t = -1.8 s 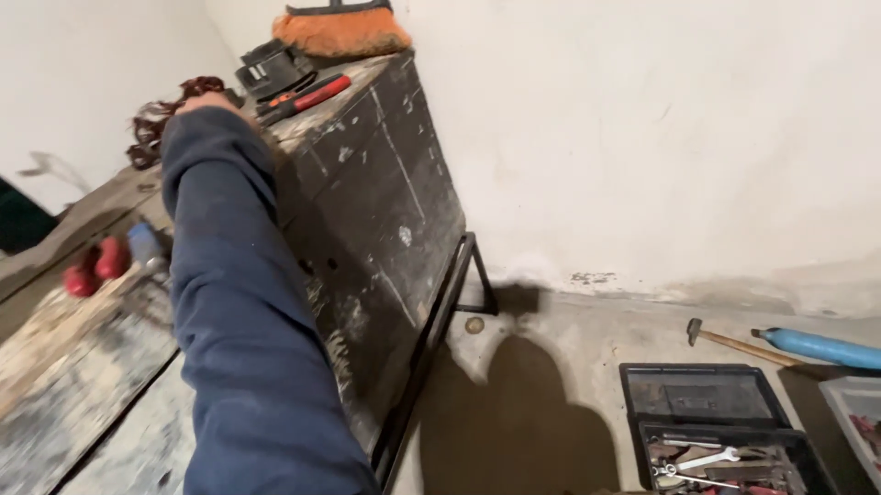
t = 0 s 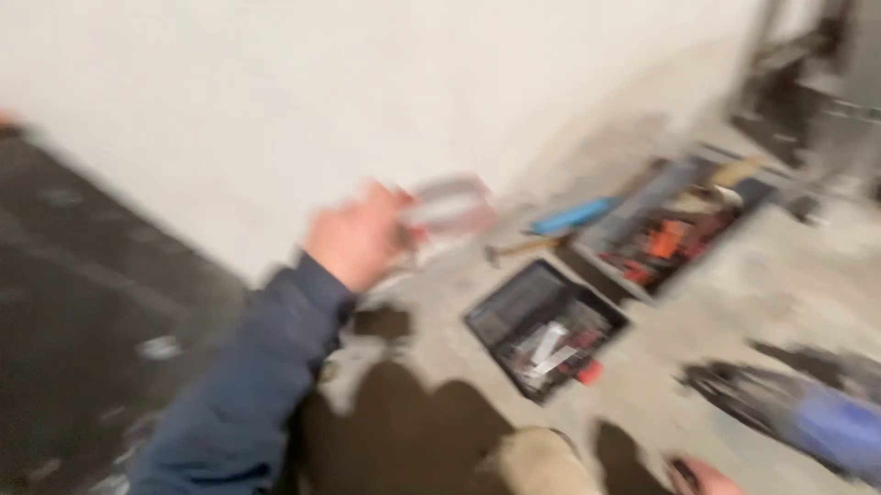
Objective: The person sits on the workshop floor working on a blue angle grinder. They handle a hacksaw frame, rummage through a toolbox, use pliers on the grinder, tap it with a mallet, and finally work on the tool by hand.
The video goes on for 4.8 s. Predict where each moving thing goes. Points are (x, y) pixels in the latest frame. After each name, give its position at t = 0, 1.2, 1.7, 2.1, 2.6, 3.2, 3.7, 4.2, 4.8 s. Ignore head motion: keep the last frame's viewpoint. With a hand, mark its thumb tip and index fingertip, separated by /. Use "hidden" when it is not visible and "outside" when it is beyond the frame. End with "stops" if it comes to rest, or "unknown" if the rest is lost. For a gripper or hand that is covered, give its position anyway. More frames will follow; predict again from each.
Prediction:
blue and black pump-like power tool: (798, 415) (810, 395) (806, 371) (802, 370) (802, 370) (803, 376) (800, 389) (815, 405) (825, 387)
red and black cutting pliers: (438, 213) (876, 408) (840, 398) (756, 400) (792, 458) (854, 367) (842, 374) (834, 375) outside
left hand: (412, 232)/(404, 202) (729, 405)/(739, 383) (733, 381)/(759, 347) (735, 404)/(725, 395) (771, 461)/(748, 465) (739, 396)/(744, 367) (744, 395)/(750, 380) (742, 403)/(752, 396) (707, 399)/(733, 378)
right hand: (659, 483)/(670, 453) outside (868, 408)/outside (772, 421)/(777, 382) (816, 463)/(810, 438) (879, 356)/(864, 332) (860, 367)/(860, 329) (861, 354)/(875, 349) outside

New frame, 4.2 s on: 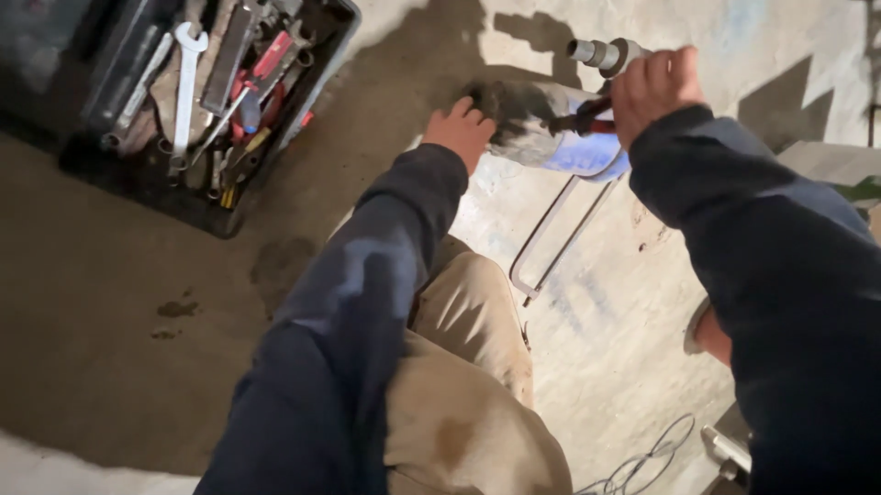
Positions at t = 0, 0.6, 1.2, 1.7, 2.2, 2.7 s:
blue and black pump-like power tool: (544, 127) (565, 114) (558, 124) stops
red and black cutting pliers: (589, 118) (508, 226) (384, 190) (369, 201) stops
steel chisel: (229, 58) (229, 58) (229, 58) (229, 58) (243, 79) (257, 99)
left hand: (480, 138)/(488, 123) (451, 154)/(482, 122) (322, 283)/(317, 260) (306, 248)/(312, 230) (246, 81)/(219, 32) (248, 104)/(246, 69)
right hand: (627, 93)/(642, 86) (505, 255)/(517, 234) (389, 230)/(405, 181) (453, 293)/(454, 262) (462, 302)/(460, 282) (458, 302)/(456, 282)

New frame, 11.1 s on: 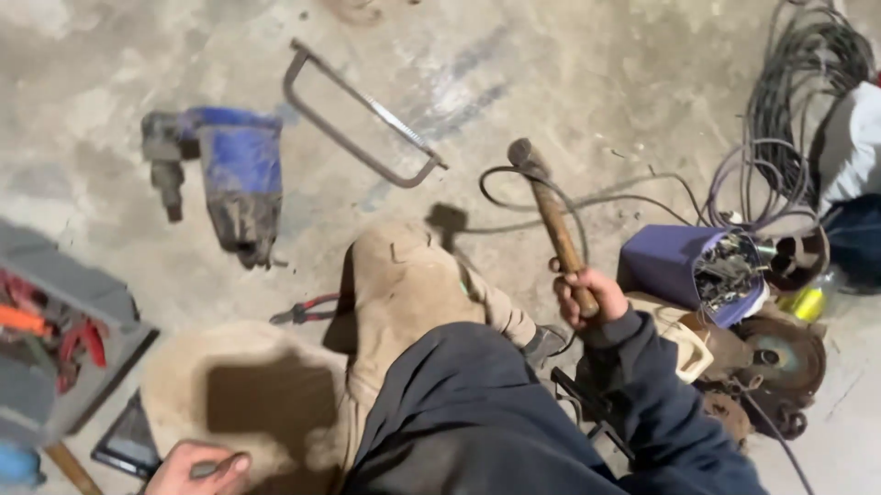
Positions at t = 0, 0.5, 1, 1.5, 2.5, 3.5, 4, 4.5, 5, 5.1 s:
wooden-handled metal mallet: (551, 213) (664, 271) (504, 192) (377, 153) (301, 100) (264, 154) (224, 175) (272, 125) (360, 150) (360, 152)
steel chisel: (207, 470) (259, 456) (137, 389) (196, 181) (266, 161) (228, 181) (224, 189) (219, 196) (184, 260) (173, 285)
left hand: (252, 466)/(240, 480) (290, 458)/(295, 456) (185, 372)/(187, 356) (189, 153)/(186, 146) (264, 145)/(257, 143) (227, 159)/(219, 155) (215, 191)/(209, 180) (233, 171)/(230, 173) (205, 245)/(198, 243) (196, 271)/(187, 265)
right hand: (575, 273)/(559, 269) (648, 249)/(647, 246) (549, 230)/(545, 198) (428, 187)/(423, 160) (342, 146)/(342, 132) (281, 161)/(299, 163) (254, 172)/(278, 167) (302, 130)/(315, 149) (377, 156)/(397, 169) (377, 159)/(397, 171)

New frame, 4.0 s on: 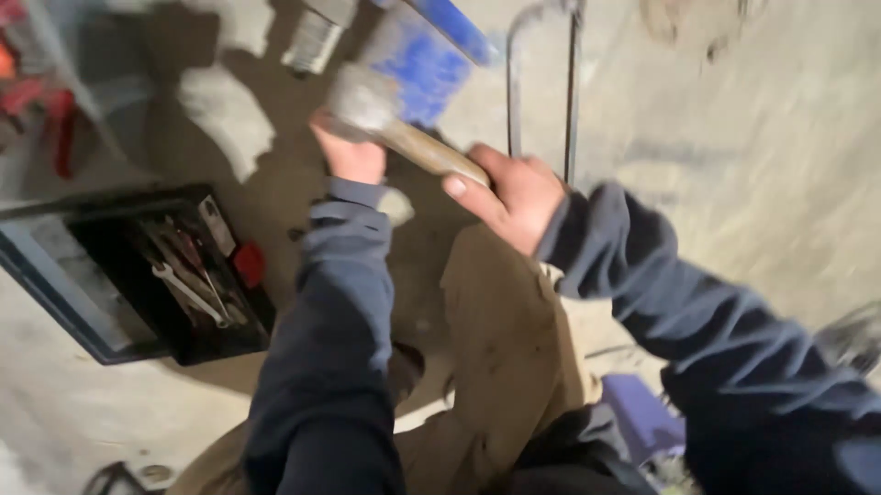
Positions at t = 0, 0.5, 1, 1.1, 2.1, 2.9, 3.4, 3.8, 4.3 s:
blue and black pump-like power tool: (410, 76) (410, 76) (410, 76) (410, 76) (400, 77) (410, 105) (430, 118) (438, 160) (499, 163)
wooden-handled metal mallet: (406, 138) (510, 130) (524, 171) (519, 169) (545, 159) (529, 169) (540, 161) (545, 170) (530, 193)
steel chisel: (370, 112) (355, 110) (266, 175) (235, 211) (318, 98) hidden hidden hidden (472, 107)
left hand: (350, 91)/(354, 71) (393, 93)/(387, 91) (303, 174)/(296, 162) (275, 211)/(268, 191) (383, 171)/(371, 134) (365, 194)/(363, 170) (436, 216)/(420, 197) (464, 255)/(454, 235) (522, 125)/(497, 134)
right hand: (452, 182)/(468, 176) (545, 184)/(521, 189) (539, 202)/(535, 219) (532, 199)/(531, 217) (551, 191)/(547, 207) (533, 200)/(535, 207) (544, 189)/(537, 202) (546, 203)/(543, 210) (536, 223)/(533, 224)

